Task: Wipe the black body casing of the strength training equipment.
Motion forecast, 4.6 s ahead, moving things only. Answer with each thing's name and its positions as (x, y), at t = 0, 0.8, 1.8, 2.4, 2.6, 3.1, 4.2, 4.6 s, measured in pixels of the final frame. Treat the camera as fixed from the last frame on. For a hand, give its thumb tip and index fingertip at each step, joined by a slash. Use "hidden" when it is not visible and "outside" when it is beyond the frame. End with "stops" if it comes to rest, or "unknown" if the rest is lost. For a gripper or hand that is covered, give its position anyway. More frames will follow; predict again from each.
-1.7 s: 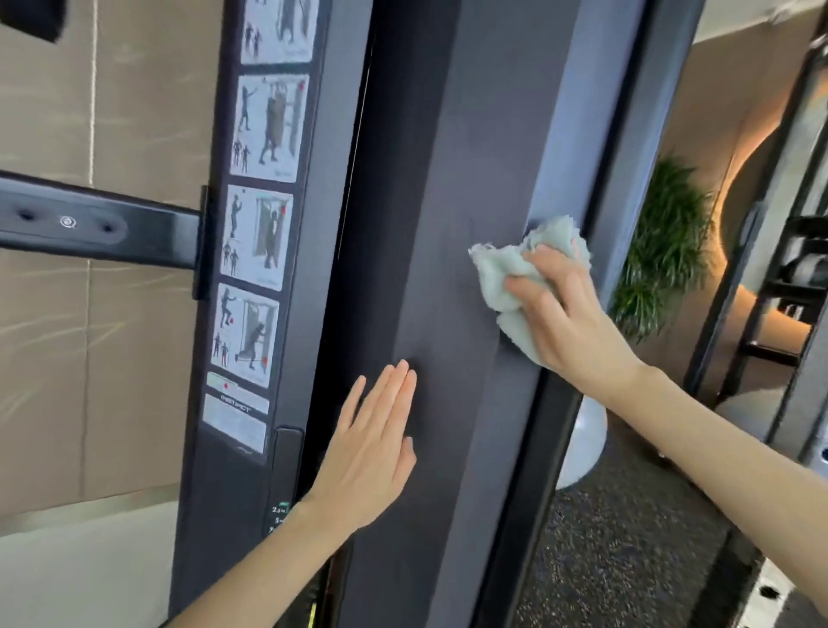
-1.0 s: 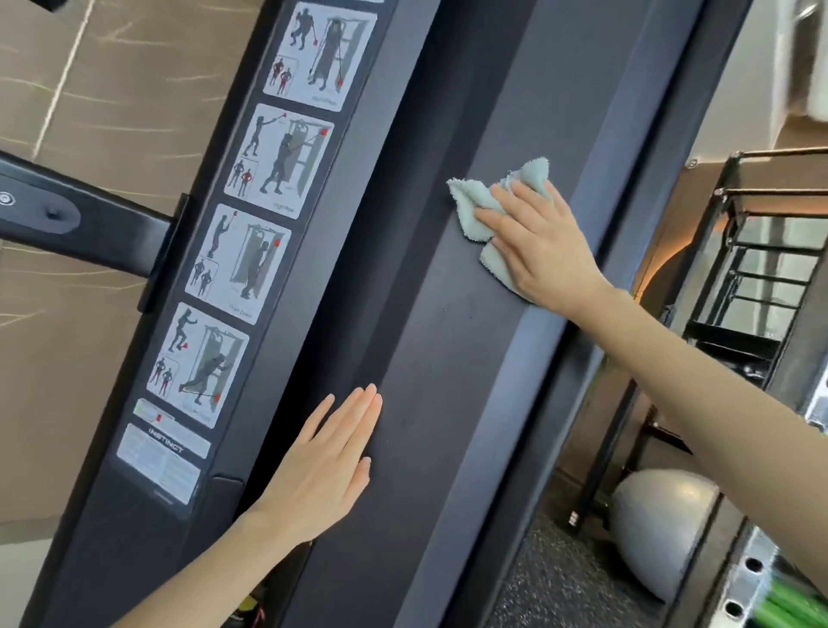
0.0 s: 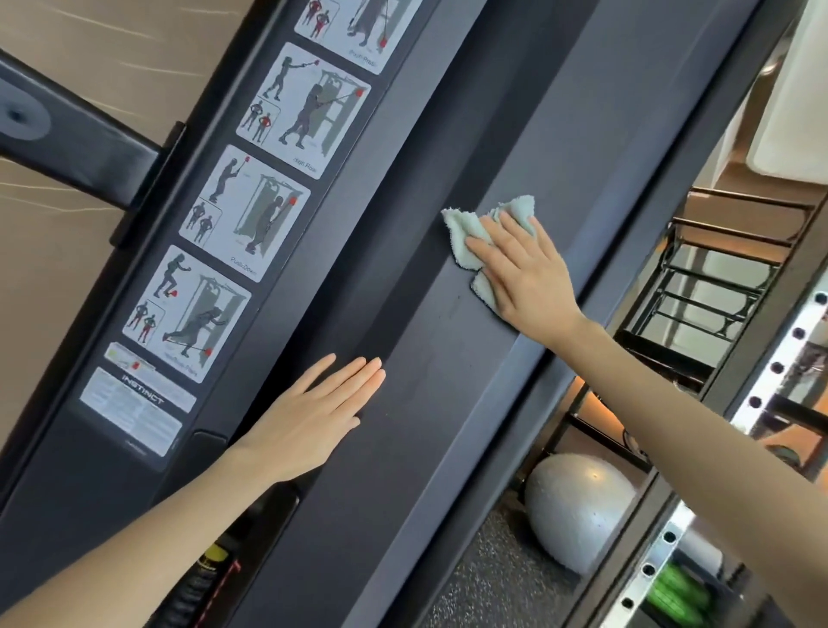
light green cleaning cloth: (492, 249) (502, 250) (476, 280) (445, 333) (424, 357) (412, 377) (427, 348) (396, 405)
left hand: (354, 412)/(374, 368) (361, 411)/(374, 367) (356, 477)/(357, 392) (357, 479)/(360, 392) (356, 479)/(358, 394) (357, 477)/(355, 397) (348, 512)/(337, 418) (347, 520)/(337, 419)
right hand: (487, 258)/(476, 234) (490, 259)/(488, 232) (453, 297)/(460, 259) (420, 353)/(423, 312) (415, 374)/(411, 339) (406, 395)/(401, 359) (411, 363)/(415, 330) (389, 425)/(381, 389)

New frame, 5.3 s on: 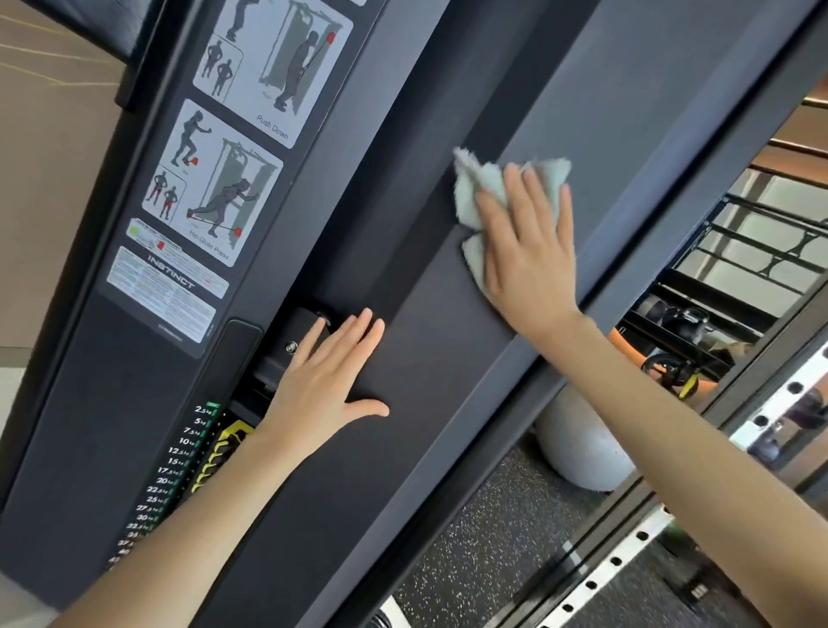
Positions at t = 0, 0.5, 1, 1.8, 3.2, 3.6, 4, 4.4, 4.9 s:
light green cleaning cloth: (510, 218) (435, 318) (407, 362) (384, 402) (306, 519) (294, 540) (306, 516) (271, 581) (261, 581)
left hand: (389, 407)/(374, 320) (360, 433)/(336, 370) (344, 472)/(322, 414) (343, 625)/(336, 564) outside/(289, 612) outside/(284, 626) outside outside outside
right hand: (484, 224)/(494, 190) (422, 332)/(423, 301) (392, 380)/(390, 344) (360, 416)/(362, 382) (293, 532)/(284, 503) (273, 562)/(261, 531) (286, 526)/(285, 498) (263, 605)/(236, 583) (256, 605)/(227, 585)

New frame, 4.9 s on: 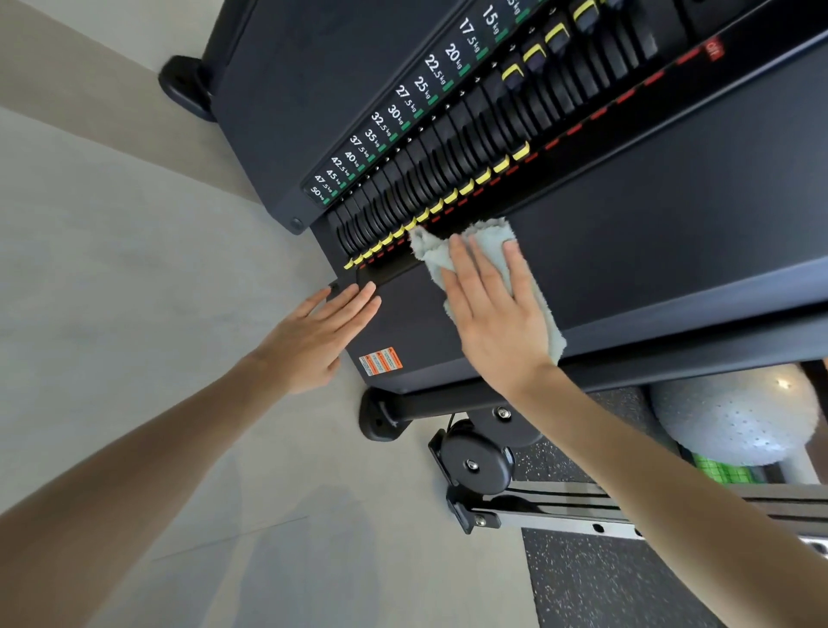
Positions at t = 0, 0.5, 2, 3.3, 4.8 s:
light green cleaning cloth: (485, 278) (517, 263) (575, 270) (536, 252) outside
left hand: (324, 349)/(370, 299) (319, 345)/(367, 300) (333, 352)/(380, 301) (348, 323)/(404, 280) outside
right hand: (464, 301)/(450, 257) (481, 267)/(491, 227) (545, 285)/(549, 255) (515, 281)/(511, 242) outside

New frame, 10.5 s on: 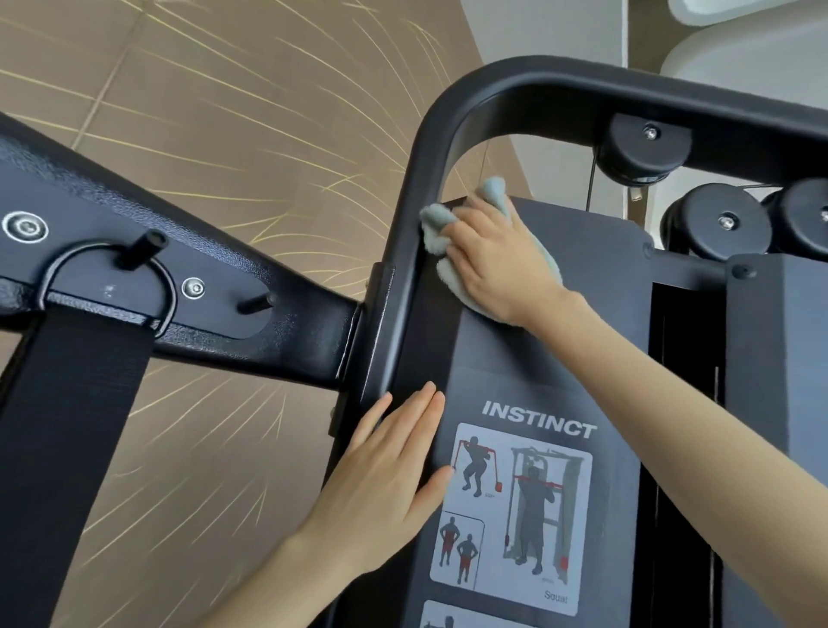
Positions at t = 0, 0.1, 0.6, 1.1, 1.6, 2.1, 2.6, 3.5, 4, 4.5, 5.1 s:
light green cleaning cloth: (481, 249) (475, 286) (591, 277) (605, 301) (526, 345) (490, 556) (451, 528) (519, 597) (428, 627) outside (502, 601)
left hand: (450, 458)/(438, 395) (445, 471)/(434, 405) (462, 473)/(449, 406) (458, 490)/(444, 419) (439, 563)/(425, 481) outside/(404, 560) outside/(391, 610) outside outside outside outside
right hand: (456, 245)/(466, 253) (452, 287)/(455, 290) (573, 278)/(565, 254) (583, 300)/(584, 270) (501, 350)/(495, 313) (450, 575)/(441, 514) (415, 543)/(412, 490) (489, 614)/(476, 549) outside/(393, 593) outside/(356, 626) (470, 610)/(463, 550)

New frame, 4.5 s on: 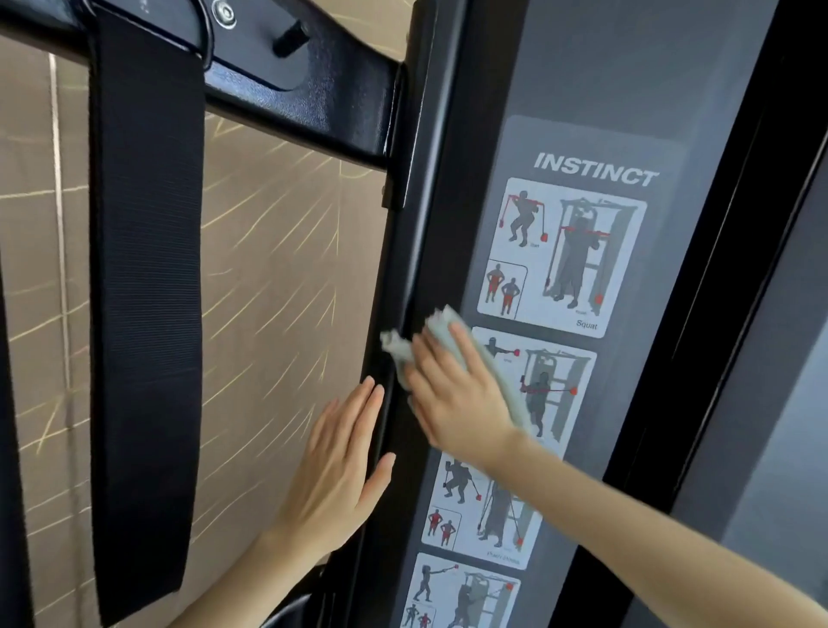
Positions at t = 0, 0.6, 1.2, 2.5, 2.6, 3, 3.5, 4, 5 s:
light green cleaning cloth: (445, 363) (539, 329) (584, 336) (489, 499) (533, 454) (489, 550) (497, 573) outside (479, 512)
left hand: (392, 446)/(377, 382) (439, 462)/(431, 399) (463, 488)/(436, 426) (426, 593)/(407, 529) (426, 597)/(405, 537) (429, 613)/(404, 554) outside/(407, 595) outside/(407, 600) outside
right hand: (420, 389)/(418, 353) (510, 336)/(507, 294) (571, 351)/(552, 324) (482, 516)/(459, 486) (503, 469)/(497, 431) (471, 568)/(459, 534) (477, 583)/(468, 545) outside/(462, 611) (452, 530)/(455, 483)

